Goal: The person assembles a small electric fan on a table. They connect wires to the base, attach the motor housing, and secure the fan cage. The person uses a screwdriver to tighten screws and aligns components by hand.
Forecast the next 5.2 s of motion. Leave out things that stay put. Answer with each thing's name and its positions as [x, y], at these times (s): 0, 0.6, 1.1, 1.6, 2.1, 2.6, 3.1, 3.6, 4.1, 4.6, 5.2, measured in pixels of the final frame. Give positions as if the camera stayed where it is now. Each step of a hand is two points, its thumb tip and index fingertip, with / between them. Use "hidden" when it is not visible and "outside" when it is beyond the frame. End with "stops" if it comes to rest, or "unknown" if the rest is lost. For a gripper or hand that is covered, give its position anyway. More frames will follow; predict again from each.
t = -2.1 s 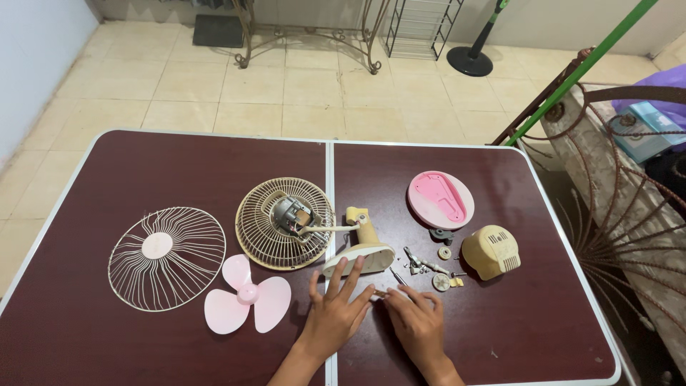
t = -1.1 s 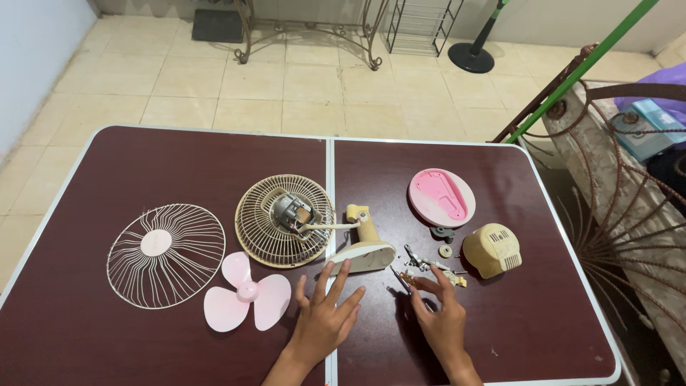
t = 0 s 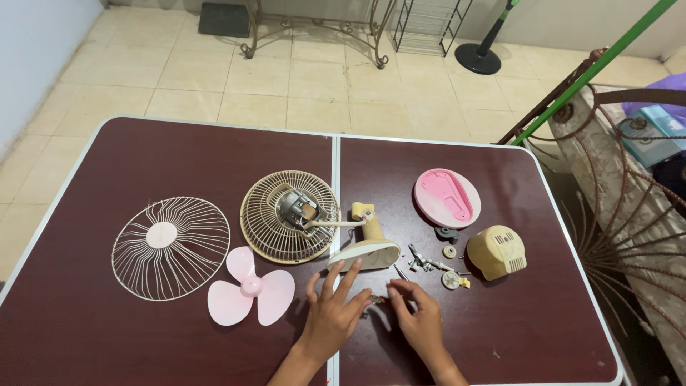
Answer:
small metal bracket: [375, 300] [369, 282] [363, 277] [363, 273] [365, 275] [365, 278] [370, 280] [372, 278] [373, 278] [373, 278] hidden
left hand: [368, 306]/[368, 293] [363, 292]/[362, 281] [358, 288]/[355, 271] [361, 287]/[360, 280] [362, 284]/[360, 279] [364, 284]/[355, 268] [364, 286]/[359, 273] [367, 287]/[362, 265] [364, 276]/[365, 263] [364, 268]/[366, 259] [378, 273]/[378, 261]
right hand: [392, 291]/[393, 281] [375, 263]/[379, 258] [375, 264]/[375, 258] [372, 269]/[373, 264] [373, 270]/[374, 265] [377, 283]/[377, 271] [384, 283]/[384, 272] [391, 282]/[388, 273] [390, 279]/[386, 272] [390, 281]/[387, 272] [403, 274]/[400, 266]

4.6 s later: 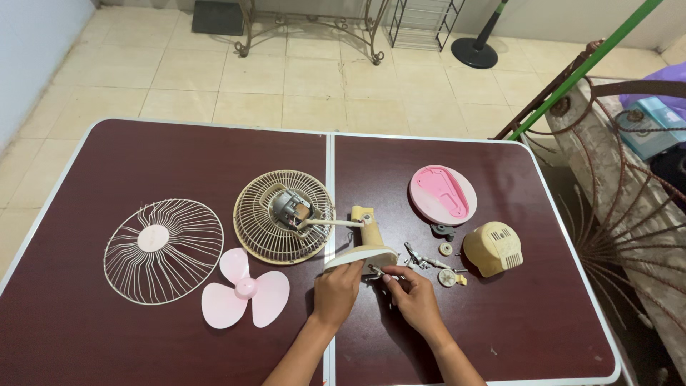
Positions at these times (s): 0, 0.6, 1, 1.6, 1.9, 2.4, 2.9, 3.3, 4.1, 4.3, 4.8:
blue-handled screwdriver: [388, 277] [401, 271] [404, 271] [404, 269] [402, 270] [400, 273] [413, 286] [416, 297] stops
left hand: [360, 267]/[362, 258] [373, 272]/[373, 260] [378, 263]/[381, 253] [376, 262]/[380, 251] [379, 266]/[378, 257] [383, 283]/[384, 267] [400, 309]/[404, 294] [398, 314]/[403, 301] [305, 242]/[281, 201] [305, 238]/[278, 193] [311, 237]/[290, 189]
right hand: [386, 280]/[383, 271] [399, 273]/[397, 264] [400, 270]/[397, 262] [398, 268]/[395, 259] [397, 268]/[393, 261] [399, 274]/[398, 265] [419, 286]/[418, 276] [420, 278]/[421, 270] [387, 233]/[392, 215] [375, 233]/[386, 211] [362, 232]/[371, 207]

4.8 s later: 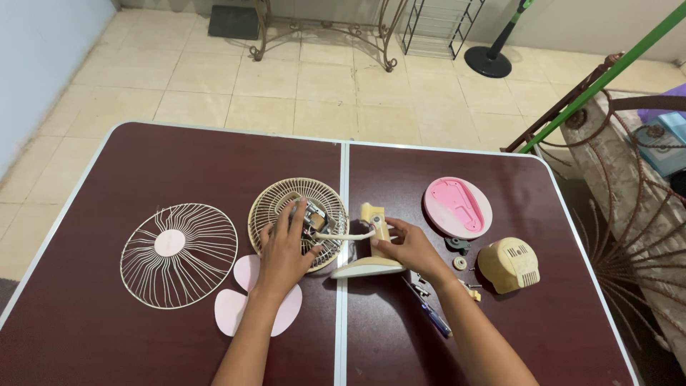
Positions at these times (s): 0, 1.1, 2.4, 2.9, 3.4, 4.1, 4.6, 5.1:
cream fan stand with oval base: [377, 251] [378, 278] [374, 280] [375, 280] [371, 280] [370, 275] [375, 268] [376, 267]
cream rear fan cage with motor: [299, 223] [298, 225] [298, 225] [298, 225] [292, 220] [308, 192] [306, 210] [299, 224]
left hand: [322, 248]/[303, 200] [359, 276]/[365, 262] [324, 254]/[283, 197] [324, 249]/[294, 204] [322, 242]/[287, 200] [343, 237]/[319, 204] [337, 247]/[311, 213] [325, 252]/[299, 206]
right hand: [373, 244]/[382, 219] [379, 277]/[398, 246] [380, 285]/[398, 255] [379, 284]/[399, 257] [372, 287]/[398, 262] [372, 281]/[397, 256] [368, 277]/[400, 257] [367, 275]/[400, 254]

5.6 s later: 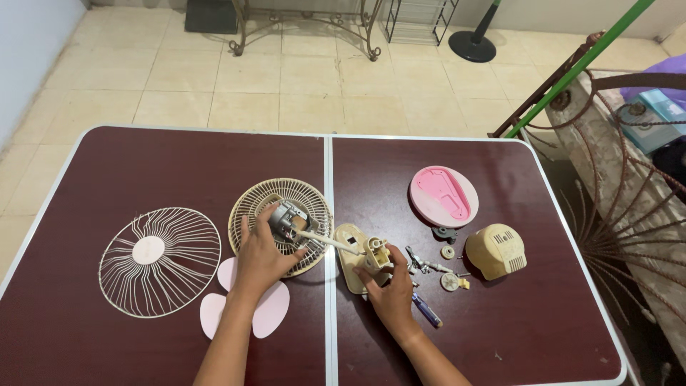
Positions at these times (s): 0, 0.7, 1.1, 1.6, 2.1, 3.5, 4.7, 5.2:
cream rear fan cage with motor: [281, 226] [281, 226] [280, 226] [273, 235] [268, 250] [299, 244] [297, 229] [292, 220]
left hand: [308, 250]/[274, 205] [307, 248]/[274, 206] [314, 246]/[285, 199] [320, 251]/[289, 190] [323, 265]/[295, 196] [339, 230]/[330, 202] [333, 281]/[335, 251] [323, 276]/[328, 255]
right hand: [357, 270]/[387, 244] [376, 270]/[396, 241] [378, 269]/[401, 239] [349, 303]/[370, 279] [309, 305]/[330, 256] [328, 286]/[321, 281] [317, 293]/[316, 282] [375, 292]/[386, 283]

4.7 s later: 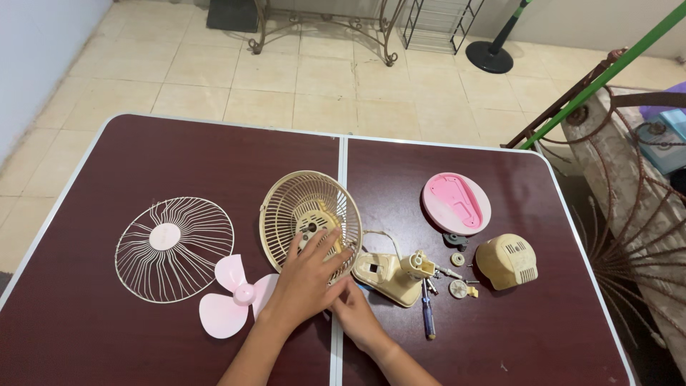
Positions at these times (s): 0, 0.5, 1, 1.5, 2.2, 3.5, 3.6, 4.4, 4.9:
cream fan stand with oval base: [397, 277] [397, 277] [396, 278] [389, 272] [387, 272] [393, 249] stops
cream rear fan cage with motor: [311, 227] [308, 218] [307, 216] [304, 210] [302, 203] [303, 215] stops
left hand: [345, 281]/[349, 252] [335, 275]/[341, 255] [331, 272]/[334, 256] [320, 268]/[324, 251] [308, 258]/[314, 238] [358, 286]/[370, 256] [363, 286]/[372, 255] [404, 314]/[421, 287] [408, 322]/[425, 297]
right hand: [326, 292]/[325, 281] [385, 295]/[396, 287] [412, 268]/[429, 247] [403, 242]/[407, 221] [392, 242]/[404, 224] [402, 216]/[399, 214] [408, 215]/[401, 215] [441, 285]/[447, 273] [440, 294]/[443, 283]

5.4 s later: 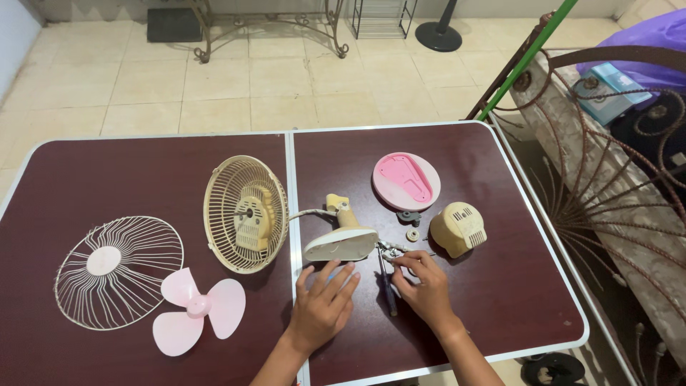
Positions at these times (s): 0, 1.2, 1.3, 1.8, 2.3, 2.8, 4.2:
small metal bracket: hidden [345, 266] [342, 263] [330, 257] hidden hidden hidden
left hand: [348, 297]/[357, 275] [319, 274]/[305, 246] [320, 272]/[307, 244] [316, 261]/[306, 236] [314, 254]/[313, 238] [321, 251]/[317, 238] [313, 234]/[313, 224]
right hand: [397, 269]/[395, 260] [339, 269]/[346, 256] [336, 267]/[343, 257] [328, 262]/[332, 252] [332, 250]/[332, 244] [334, 250]/[334, 243] [332, 239]/[327, 229]

